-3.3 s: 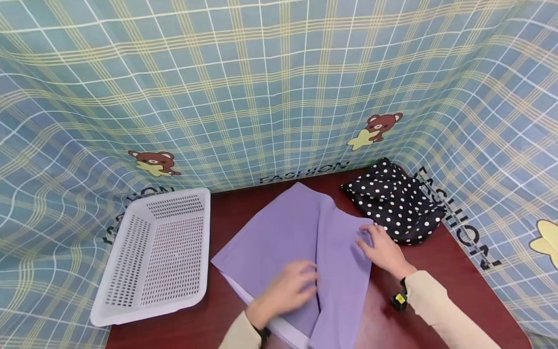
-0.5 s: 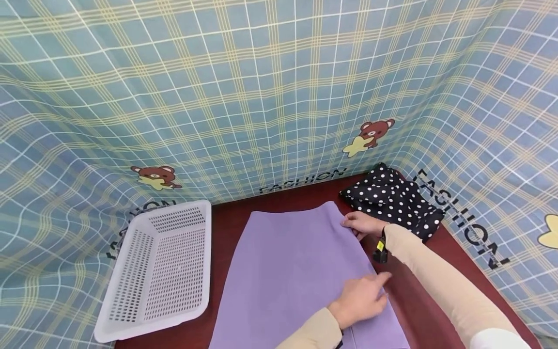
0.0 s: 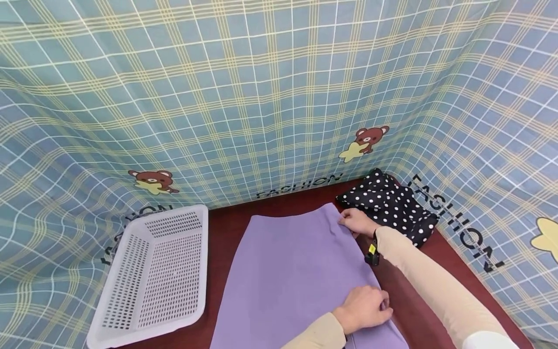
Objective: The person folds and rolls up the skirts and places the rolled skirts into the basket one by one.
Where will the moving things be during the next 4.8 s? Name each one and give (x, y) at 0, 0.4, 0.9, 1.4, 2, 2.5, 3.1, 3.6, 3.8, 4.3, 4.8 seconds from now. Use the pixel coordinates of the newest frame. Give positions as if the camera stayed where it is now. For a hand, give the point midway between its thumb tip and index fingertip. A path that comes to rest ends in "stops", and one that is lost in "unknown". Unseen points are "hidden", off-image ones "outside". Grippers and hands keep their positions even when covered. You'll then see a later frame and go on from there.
purple skirt: (298, 281) (325, 276) (309, 272) (307, 280) (301, 275) (297, 275) (276, 253) (278, 246) (280, 249) (293, 253) (290, 256)
left hand: (390, 311) (402, 295) (337, 298) (281, 313) (269, 309) (263, 308) (289, 296) (293, 293) (289, 287) (280, 281) (290, 308)
right hand: (340, 222) (354, 204) (318, 195) (281, 214) (283, 217) (300, 219) (332, 243) (333, 287) (320, 306) (307, 322) (329, 300)

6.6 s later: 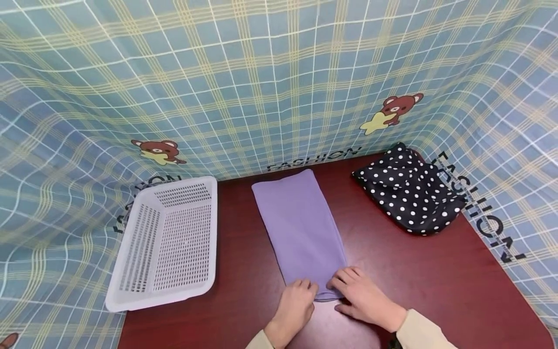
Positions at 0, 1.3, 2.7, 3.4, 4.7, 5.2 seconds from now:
left hand: (311, 298) (303, 281) (303, 280) (304, 273) (309, 275) (308, 275)
right hand: (334, 297) (327, 268) (313, 271) (313, 264) (319, 271) (323, 267)

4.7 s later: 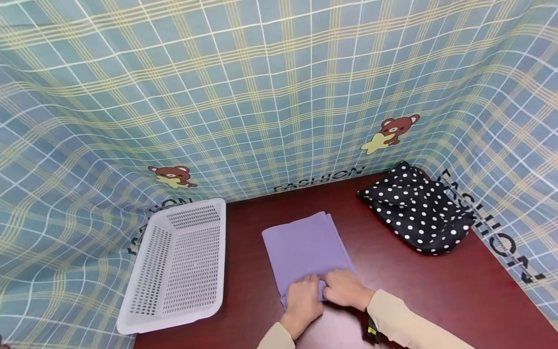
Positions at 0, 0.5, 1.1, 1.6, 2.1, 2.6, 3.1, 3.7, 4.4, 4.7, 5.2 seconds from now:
purple skirt: (310, 258) (308, 257) (310, 261) (311, 262) (310, 260) (311, 260) (311, 259) (311, 266) (312, 264) (312, 269) (313, 269)
left hand: (316, 295) (316, 294) (319, 292) (321, 294) (319, 288) (317, 286) (316, 281) (317, 288) (320, 289) (318, 288) (315, 292)
right hand: (327, 290) (330, 286) (326, 285) (327, 289) (328, 287) (326, 282) (327, 278) (323, 279) (327, 282) stops

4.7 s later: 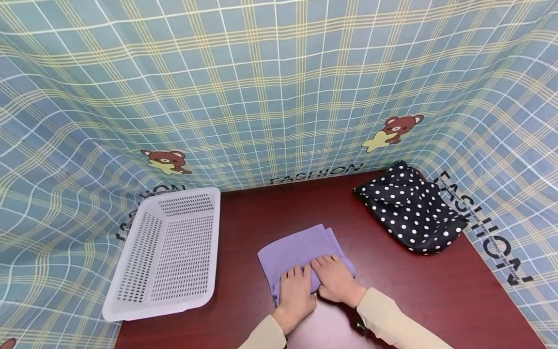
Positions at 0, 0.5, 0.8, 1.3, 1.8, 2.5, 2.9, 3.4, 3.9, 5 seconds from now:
purple skirt: (306, 264) (308, 264) (308, 270) (306, 271) (308, 269) (305, 269) (307, 274) (304, 273) (302, 274) (299, 294)
left hand: (311, 283) (309, 287) (311, 293) (311, 285) (309, 286) (302, 281) (306, 283) (306, 278) (310, 275) (297, 301)
right hand: (318, 277) (322, 279) (322, 281) (320, 281) (323, 279) (322, 275) (324, 276) (325, 274) (326, 266) (313, 292)

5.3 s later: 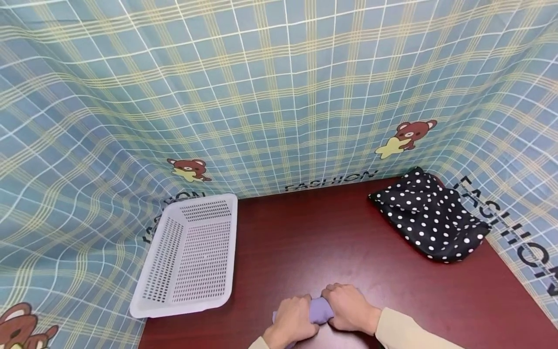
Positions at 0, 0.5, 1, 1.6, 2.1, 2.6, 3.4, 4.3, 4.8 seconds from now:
purple skirt: (314, 311) (311, 319) (271, 288) (182, 252) (174, 251) (180, 256) (186, 257) (180, 258) (180, 254)
left hand: (313, 320) (313, 334) (273, 295) (181, 258) (170, 262) (171, 267) (187, 273) (180, 264) (173, 265)
right hand: (330, 310) (327, 308) (278, 267) (185, 234) (181, 248) unknown

